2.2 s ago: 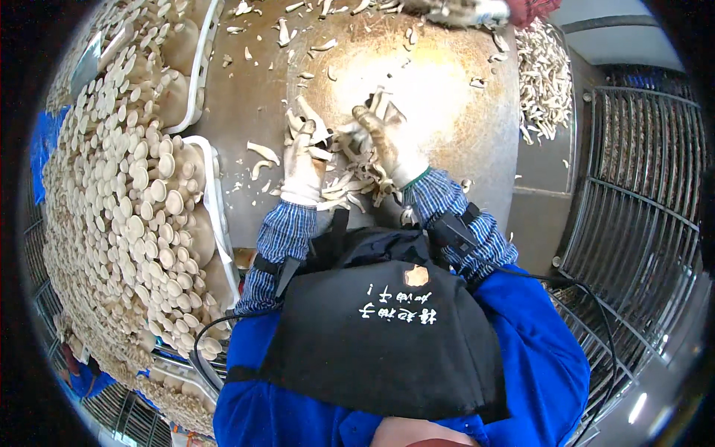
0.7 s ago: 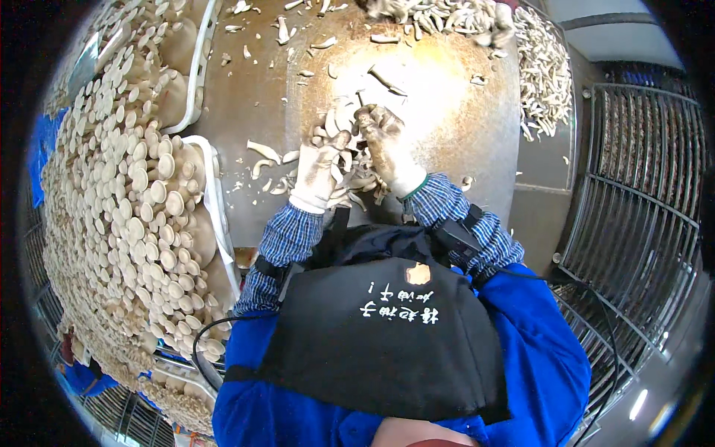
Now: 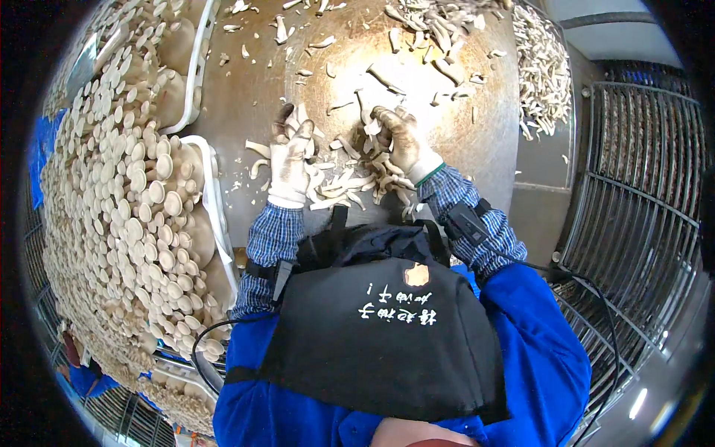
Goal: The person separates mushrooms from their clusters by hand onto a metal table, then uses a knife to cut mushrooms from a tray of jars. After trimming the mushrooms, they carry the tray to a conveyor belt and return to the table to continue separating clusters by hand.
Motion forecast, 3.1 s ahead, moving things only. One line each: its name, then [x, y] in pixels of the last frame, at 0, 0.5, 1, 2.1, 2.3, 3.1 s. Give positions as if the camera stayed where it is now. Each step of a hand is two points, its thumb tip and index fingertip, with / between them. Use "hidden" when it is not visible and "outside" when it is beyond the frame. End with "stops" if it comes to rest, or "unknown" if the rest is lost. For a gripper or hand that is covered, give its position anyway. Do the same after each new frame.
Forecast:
pile of loose mushroom pieces: [355, 181] [355, 181] [355, 181] [355, 181] [377, 165] [482, 254]
left hand: [316, 126]/[300, 106] [327, 132]/[331, 125] [285, 138]/[276, 120] [302, 217]/[274, 172] [353, 191]/[349, 147] [393, 223]/[412, 220]
right hand: [376, 116]/[372, 120] [368, 113]/[355, 117] [378, 138]/[375, 126] [444, 216]/[466, 189] [403, 193]/[415, 158] [453, 251]/[457, 249]

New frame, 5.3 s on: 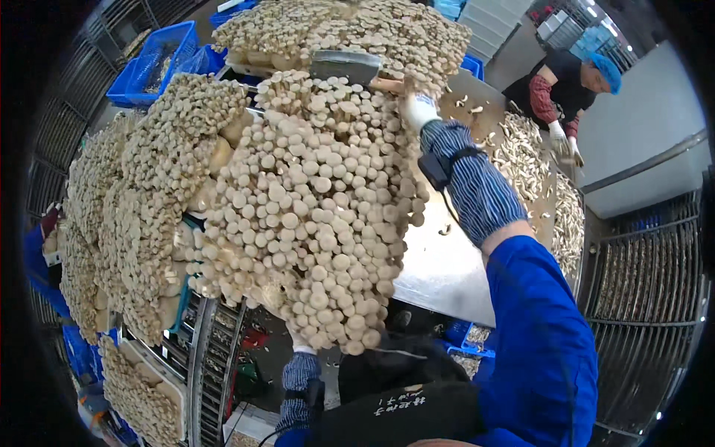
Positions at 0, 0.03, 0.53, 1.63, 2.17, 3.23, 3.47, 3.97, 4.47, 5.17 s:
cleaver with wooden handle: [352, 69] [352, 68] [390, 54] hidden [521, 315] [543, 277] [542, 268] [529, 273] [508, 258] [514, 240]
white tray of mushroom jars: [307, 229] [308, 230] [332, 274] [438, 283] [506, 283] [465, 271] [475, 270] [467, 268] [455, 267] [447, 271]
mushroom cluster: hidden hidden hidden [525, 237] [525, 237] [525, 237] [525, 237] [525, 237] [516, 228] [494, 233]
left hand: [290, 315]/[304, 306] [291, 318]/[305, 309] [326, 363]/[322, 351] [251, 338]/[258, 332] [319, 297]/[324, 282] [388, 244]/[379, 226] [391, 247]/[387, 232] [391, 240]/[388, 223] [396, 232]/[388, 216] [395, 231]/[387, 217]
right hand: [400, 99]/[406, 79] [394, 98]/[399, 78] [433, 108]/[438, 95] [467, 320]/[451, 319] [507, 325]/[502, 324] [583, 296]/[581, 289] [582, 285]/[580, 278] [572, 284]/[569, 279] [549, 268]/[549, 268] [536, 266]/[533, 265]

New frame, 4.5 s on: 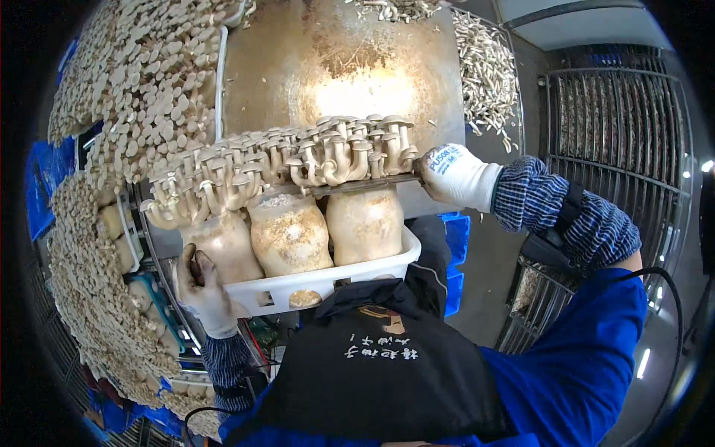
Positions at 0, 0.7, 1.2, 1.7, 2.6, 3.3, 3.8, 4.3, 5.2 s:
cleaver with wooden handle: [363, 184] [366, 160] [368, 142] [378, 173] [365, 159] [360, 156] [355, 139] [370, 157] [310, 170]
mushroom cluster: [354, 153] [348, 151] [340, 75] [360, 40] stops
mushroom cluster: hidden hidden [350, 150] [352, 147] [342, 91] [312, 49] stops
mushroom cluster: hidden hidden hidden hidden [350, 136] [307, 85] stops
left hand: [203, 255]/[193, 245] [202, 255]/[192, 246] [197, 258]/[189, 248] [197, 258]/[188, 248] [197, 260]/[187, 249] [194, 268]/[186, 257] [197, 270]/[187, 260] [203, 270]/[195, 257] [203, 280]/[199, 270]
right hand: [428, 181]/[431, 178] [414, 176]/[412, 174] [429, 153]/[429, 152] [434, 174]/[431, 171] [409, 163]/[410, 162] [404, 156]/[404, 153] [383, 142]/[384, 139] [422, 170]/[420, 166] [359, 169]/[360, 162]

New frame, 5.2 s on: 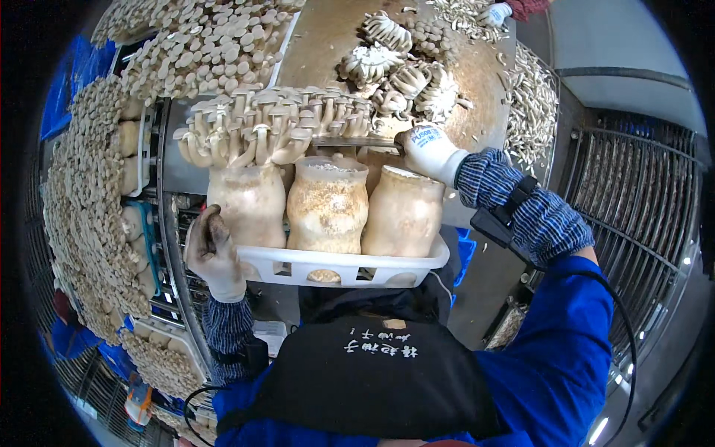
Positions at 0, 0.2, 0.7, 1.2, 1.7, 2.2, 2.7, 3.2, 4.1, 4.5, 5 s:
cleaver with wooden handle: [355, 142] [348, 139] [353, 141] [359, 119] [364, 99] [341, 135] [351, 113] [358, 96] [384, 140] [379, 136] [382, 119]
white tray of mushroom jars: [326, 201] [326, 204] [328, 197] [331, 191] [332, 192] [331, 192] [329, 190] [328, 193] [391, 195] [382, 188] [367, 177]
left hand: [218, 217]/[216, 206] [213, 226]/[212, 216] [218, 223]/[217, 214] [226, 224]/[222, 213] [224, 230]/[222, 219] [220, 228]/[217, 221] [226, 237]/[217, 229] [209, 250]/[212, 228] [319, 177]/[304, 157] [325, 187]/[304, 166] [339, 195]/[305, 164]
right hand: [405, 154]/[407, 149] [404, 152]/[407, 147] [401, 155]/[402, 148] [369, 146]/[369, 142] [404, 127]/[406, 131] [390, 148]/[390, 144] [363, 138]/[363, 136] [388, 118]/[394, 116] [451, 181]/[447, 177] [446, 169]/[445, 172] [423, 142]/[421, 133]

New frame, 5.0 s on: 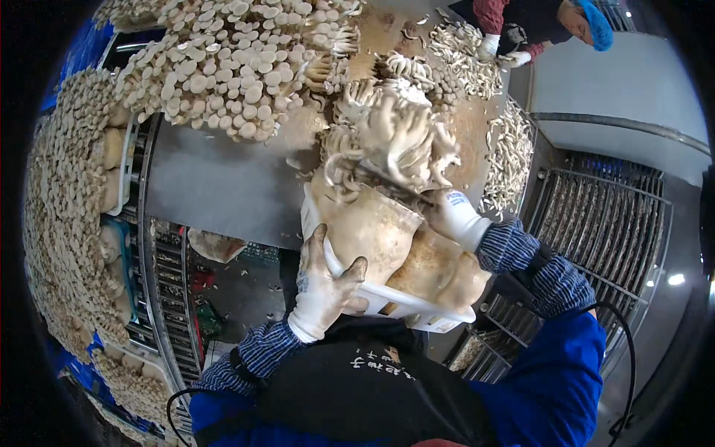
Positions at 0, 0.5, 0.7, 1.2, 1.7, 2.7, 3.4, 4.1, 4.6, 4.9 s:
cleaver with wooden handle: [391, 182] [386, 187] [379, 187] [356, 171] [359, 170] [333, 161] [294, 51] [219, 23] stops
white tray of mushroom jars: [389, 251] [390, 254] [387, 255] [381, 252] [383, 255] [375, 252] [377, 257] [372, 237] stops
left hand: [364, 267]/[326, 229] [363, 268]/[324, 228] [360, 271]/[323, 230] [353, 277]/[319, 235] [354, 273]/[319, 232] [335, 286]/[312, 242] [306, 333]/[291, 301] [331, 263]/[307, 233] [369, 215]/[369, 204] [348, 270]/[358, 255]
right hand: [428, 209]/[424, 200] [428, 211]/[425, 206] [423, 209]/[423, 208] [390, 187]/[392, 185] [390, 185]/[389, 182] [356, 161]/[357, 162] [318, 84]/[330, 54] [423, 147]/[434, 124] [416, 177]/[421, 157] [417, 141]/[414, 130]

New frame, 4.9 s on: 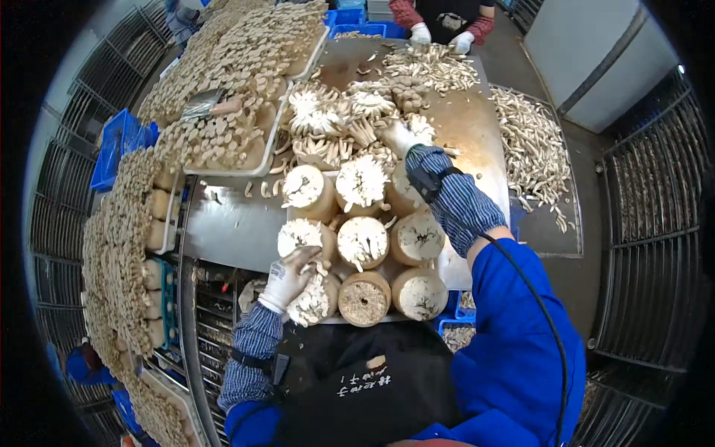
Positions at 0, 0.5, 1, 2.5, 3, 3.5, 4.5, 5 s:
white tray of mushroom jars: [362, 244] [362, 244] [362, 244] [362, 244] [362, 244] [365, 239] [273, 334] [214, 329]
left hand: [314, 267]/[319, 247] [320, 272]/[327, 248] [308, 289]/[330, 288] [511, 350]/[520, 326] [266, 252]/[266, 250] [306, 274]/[305, 270] [270, 365]/[271, 361] [255, 371]/[257, 367]
right hand: [378, 141]/[372, 134] [371, 176]/[373, 167] [359, 191]/[350, 201] [450, 375]/[447, 378] [456, 276]/[457, 269] [448, 222]/[434, 218] [271, 294]/[272, 294] [255, 313]/[255, 311]

